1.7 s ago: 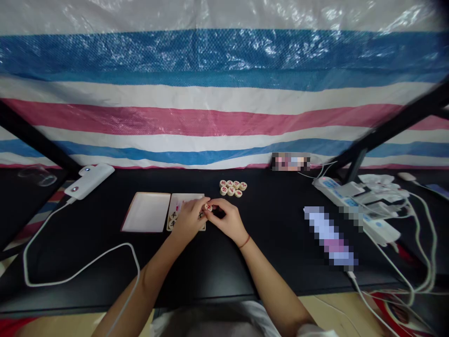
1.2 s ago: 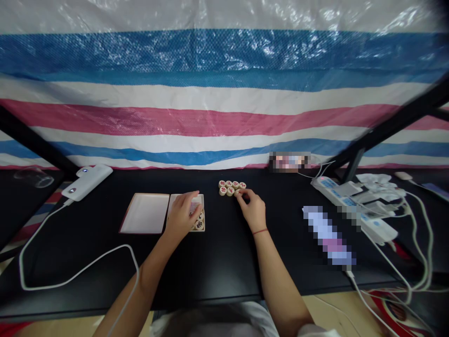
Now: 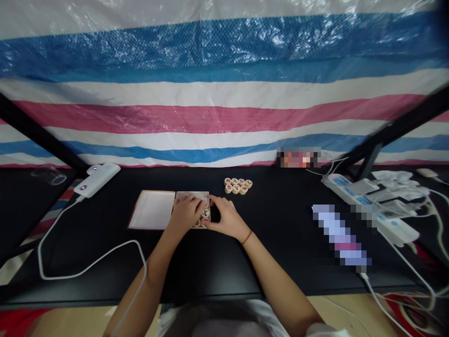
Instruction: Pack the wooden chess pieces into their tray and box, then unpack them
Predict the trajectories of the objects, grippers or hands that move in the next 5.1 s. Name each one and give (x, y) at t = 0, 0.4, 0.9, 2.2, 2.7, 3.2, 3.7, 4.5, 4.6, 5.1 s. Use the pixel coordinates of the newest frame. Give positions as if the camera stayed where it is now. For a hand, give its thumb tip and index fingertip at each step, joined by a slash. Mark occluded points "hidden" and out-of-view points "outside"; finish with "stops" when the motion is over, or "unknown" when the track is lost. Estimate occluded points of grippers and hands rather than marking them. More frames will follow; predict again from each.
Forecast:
red-character wooden chess piece: hidden (209, 200) (251, 188) hidden hidden hidden hidden hidden hidden hidden
red-character wooden chess piece: hidden hidden (195, 192) (245, 190) (250, 191) stops
black-character wooden chess piece: hidden hidden hidden hidden hidden hidden hidden (201, 202) (207, 205) (228, 198)
left hand: (203, 204)/(201, 206) (206, 202)/(206, 201) (196, 195)/(196, 191) (214, 221)/(213, 201) (210, 228)/(215, 209) (208, 212)/(206, 201) (186, 208)/(186, 215) (202, 203)/(203, 199) (208, 205)/(208, 201) (201, 198)/(199, 190)
right hand: (203, 222)/(205, 198) (207, 213)/(208, 198) (251, 187)/(251, 185) (241, 193)/(243, 187) (249, 193)/(251, 187) (239, 192)/(235, 188) (209, 204)/(207, 206) (205, 212)/(204, 202) (207, 210)/(205, 203) (228, 200)/(230, 201)

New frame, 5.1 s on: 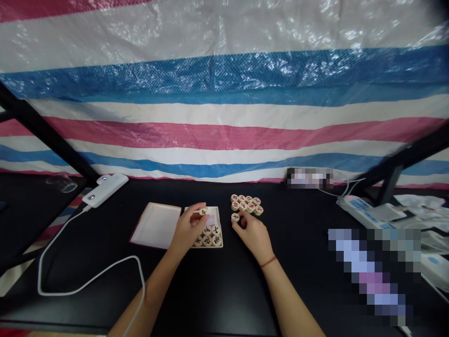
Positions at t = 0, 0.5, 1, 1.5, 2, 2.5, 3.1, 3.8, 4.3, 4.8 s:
black-character wooden chess piece: (203, 212) (222, 227) (237, 215) stops
black-character wooden chess piece: hidden hidden hidden hidden hidden hidden hidden (205, 213) (212, 219) (240, 215)
left hand: (207, 216)/(205, 206) (217, 231)/(223, 222) (215, 228)/(220, 222) (212, 225)/(218, 224) (212, 225)/(216, 225) (204, 220)/(209, 219) (199, 228)/(196, 232) (206, 215)/(205, 211) (213, 224)/(213, 214) (219, 232)/(221, 218)
right hand: (235, 219)/(237, 220) (221, 228)/(219, 222) (239, 219)/(236, 215) (238, 218)/(237, 215) (239, 219)/(238, 215) (237, 215)/(236, 211) (217, 222)/(215, 222) (242, 218)/(239, 210) (243, 218)/(242, 217) (239, 219)/(237, 213)

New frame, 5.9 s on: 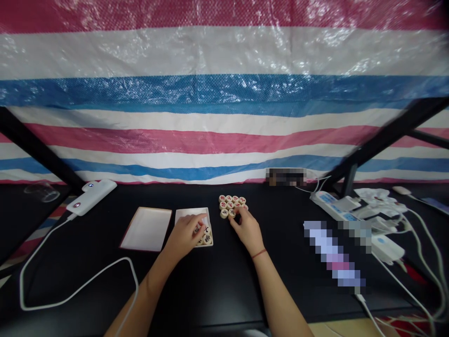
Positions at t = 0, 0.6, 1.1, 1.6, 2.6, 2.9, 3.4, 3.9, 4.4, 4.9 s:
black-character wooden chess piece: hidden hidden hidden hidden (209, 225) (234, 211) (242, 214) stops
black-character wooden chess piece: hidden hidden hidden hidden hidden (192, 213) (192, 213) (198, 215) (212, 227) (239, 207)
left hand: (201, 225)/(206, 217) (199, 228)/(198, 230) (193, 227)/(194, 231) (199, 230)/(196, 233) (203, 221)/(202, 218) (197, 216)/(196, 209) (197, 215)/(195, 208) (201, 221)/(201, 210) (208, 231)/(214, 220) (204, 225)/(207, 222)
right hand: (232, 217)/(234, 216) (203, 230)/(202, 226) (205, 228)/(203, 225) (205, 228)/(203, 226) (209, 230)/(207, 223) (232, 216)/(234, 209) (243, 218)/(242, 213) (240, 219)/(240, 216) (211, 232)/(211, 224) (238, 211)/(240, 205)

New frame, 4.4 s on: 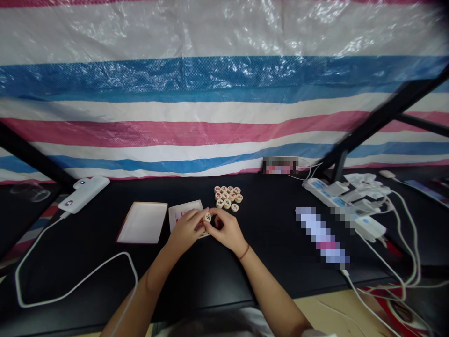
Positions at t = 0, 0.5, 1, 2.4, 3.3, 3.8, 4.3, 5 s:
black-character wooden chess piece: (208, 217) (234, 196) (243, 203) (234, 203) stops
black-character wooden chess piece: hidden hidden hidden hidden (205, 217) (217, 214) (241, 207) hidden
black-character wooden chess piece: hidden hidden hidden hidden hidden (201, 217) (180, 218) (244, 209)
left hand: (204, 221)/(209, 210) (199, 216)/(203, 213) (191, 212)/(195, 212) (193, 214)/(197, 215) (205, 220)/(203, 219) (202, 219)/(200, 216) (185, 218)/(188, 215) (196, 245)/(194, 231)
right hand: (207, 222)/(206, 214) (232, 201)/(235, 195) (242, 205)/(244, 203) (236, 208)/(235, 206) (212, 219)/(205, 216) (216, 218)/(216, 208) (241, 209)/(242, 203) (240, 211)/(242, 205)

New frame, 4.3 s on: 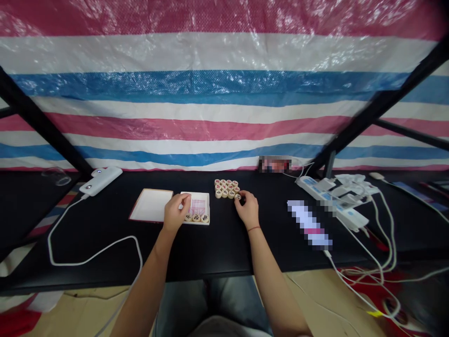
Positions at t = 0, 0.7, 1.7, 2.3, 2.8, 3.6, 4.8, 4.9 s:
black-character wooden chess piece: (185, 198) (240, 197) stops
black-character wooden chess piece: hidden hidden hidden hidden (205, 207) (220, 201) stops
left hand: (189, 199)/(192, 198) (197, 224)/(196, 213) (200, 219)/(200, 208) (188, 215)/(188, 214) (203, 208)/(203, 206) (197, 215)/(198, 205) (184, 212)/(190, 208) (184, 211)/(189, 207)
right hand: (238, 198)/(239, 193) (237, 198)/(238, 195) (239, 200)/(241, 192) (208, 202)/(208, 209) (203, 215)/(203, 205) (221, 203)/(219, 199) (206, 214)/(202, 207) (206, 214)/(202, 207)

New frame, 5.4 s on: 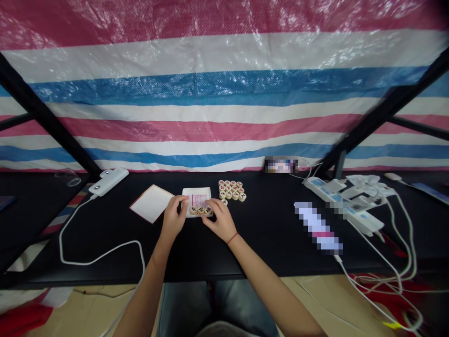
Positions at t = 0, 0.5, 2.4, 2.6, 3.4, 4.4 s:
black-character wooden chess piece: (184, 200) (227, 199) stops
black-character wooden chess piece: hidden hidden hidden hidden (193, 207) (230, 202)
left hand: (188, 203)/(190, 199) (198, 202)/(199, 201) (198, 210)/(198, 207) (194, 209)/(195, 207) stops
right hand: (204, 214)/(203, 203) (226, 204)/(225, 197) unknown

